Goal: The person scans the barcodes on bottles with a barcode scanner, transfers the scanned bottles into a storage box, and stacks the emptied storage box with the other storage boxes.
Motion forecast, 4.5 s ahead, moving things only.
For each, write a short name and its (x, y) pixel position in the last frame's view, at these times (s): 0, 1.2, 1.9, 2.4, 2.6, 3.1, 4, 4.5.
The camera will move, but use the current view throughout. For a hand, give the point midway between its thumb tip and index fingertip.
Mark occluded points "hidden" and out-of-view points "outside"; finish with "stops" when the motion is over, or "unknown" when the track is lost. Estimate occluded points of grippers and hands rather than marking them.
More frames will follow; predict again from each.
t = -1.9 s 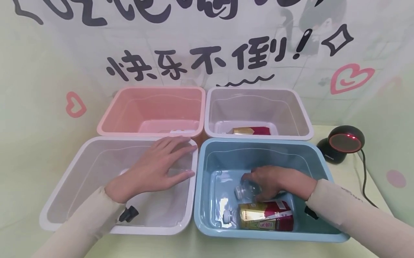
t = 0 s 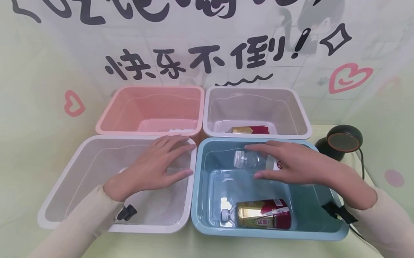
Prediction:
clear bottle with white and orange label: (268, 162) (325, 151) (353, 151) (358, 150) (359, 148) (357, 149) (359, 146) (362, 148)
right hand: (245, 164) (307, 141) (348, 140) (356, 139) (360, 138) (358, 139) (354, 141) (355, 141)

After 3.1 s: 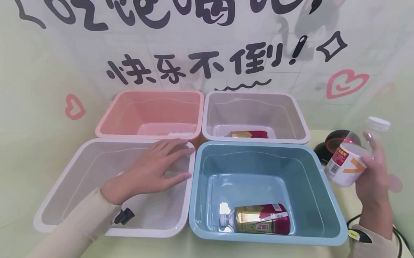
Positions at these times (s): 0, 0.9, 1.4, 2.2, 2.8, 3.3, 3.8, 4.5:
right hand: (355, 143) (352, 145) (352, 145) (354, 143) (347, 146) stops

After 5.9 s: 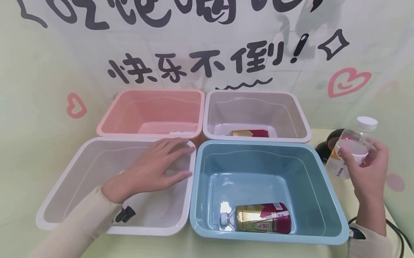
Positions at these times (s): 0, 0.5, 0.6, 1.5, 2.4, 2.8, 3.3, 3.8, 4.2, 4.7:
clear bottle with white and orange label: (350, 149) (348, 142) (349, 140) (333, 116) (291, 98) (270, 94) (246, 92) (221, 96) (206, 91) (185, 89)
right hand: (346, 144) (345, 136) (346, 134) (324, 108) (283, 94) (263, 92) (241, 89) (215, 94) (200, 94) (181, 90)

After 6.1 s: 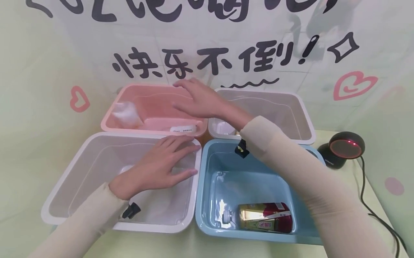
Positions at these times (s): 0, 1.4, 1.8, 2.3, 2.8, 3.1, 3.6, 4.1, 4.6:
right hand: (168, 95) (218, 156) (226, 172) (228, 184) (230, 201) (232, 210) (236, 215) (239, 218) (238, 211)

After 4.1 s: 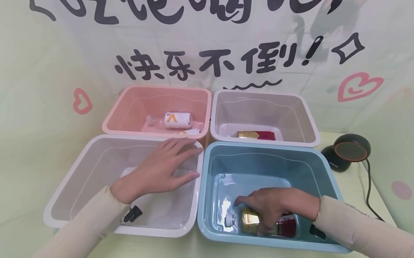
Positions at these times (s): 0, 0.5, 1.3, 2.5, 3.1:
tea bottle with gold and red label: (263, 221) (260, 214) (269, 195) (310, 167) (341, 159)
right hand: (242, 221) (240, 214) (244, 196) (291, 164) (327, 147)

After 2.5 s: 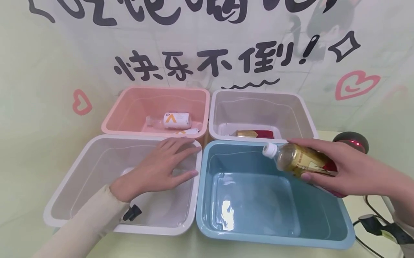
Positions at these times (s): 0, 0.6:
tea bottle with gold and red label: (307, 165) (338, 156)
right hand: (288, 161) (325, 144)

